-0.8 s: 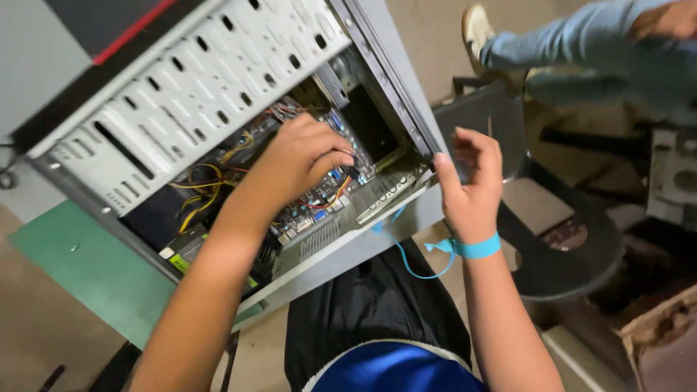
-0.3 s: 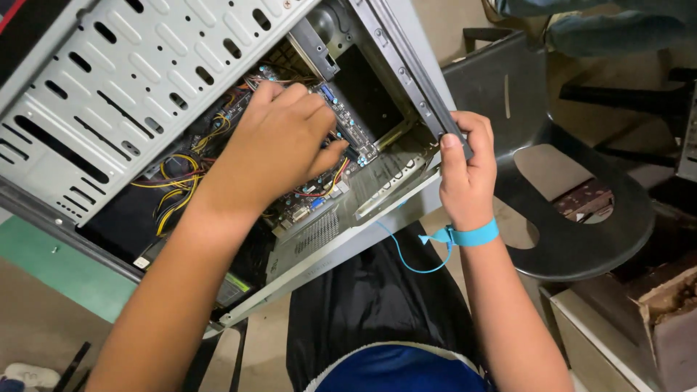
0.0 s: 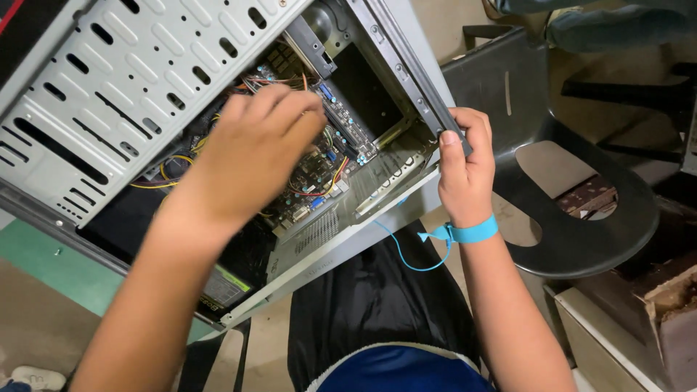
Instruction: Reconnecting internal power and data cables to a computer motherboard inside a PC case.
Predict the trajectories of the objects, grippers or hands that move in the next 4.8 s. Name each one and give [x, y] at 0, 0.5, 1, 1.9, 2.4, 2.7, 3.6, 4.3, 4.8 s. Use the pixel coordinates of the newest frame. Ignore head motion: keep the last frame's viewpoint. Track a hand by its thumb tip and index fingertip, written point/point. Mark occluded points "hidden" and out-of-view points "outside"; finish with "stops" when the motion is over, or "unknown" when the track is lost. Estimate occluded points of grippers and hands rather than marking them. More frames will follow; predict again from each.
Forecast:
multicolored wire cable with black connector: [321, 141] [310, 120] [310, 120] [289, 105] [293, 104] [287, 90] [286, 98] stops
left hand: [306, 139]/[320, 109] [281, 208]/[278, 194] [324, 154]/[337, 140] [368, 123]/[365, 133] [377, 152]/[378, 148] [367, 132]/[383, 132] [377, 152]/[383, 137] [371, 142]/[370, 156] [369, 156]/[366, 152]

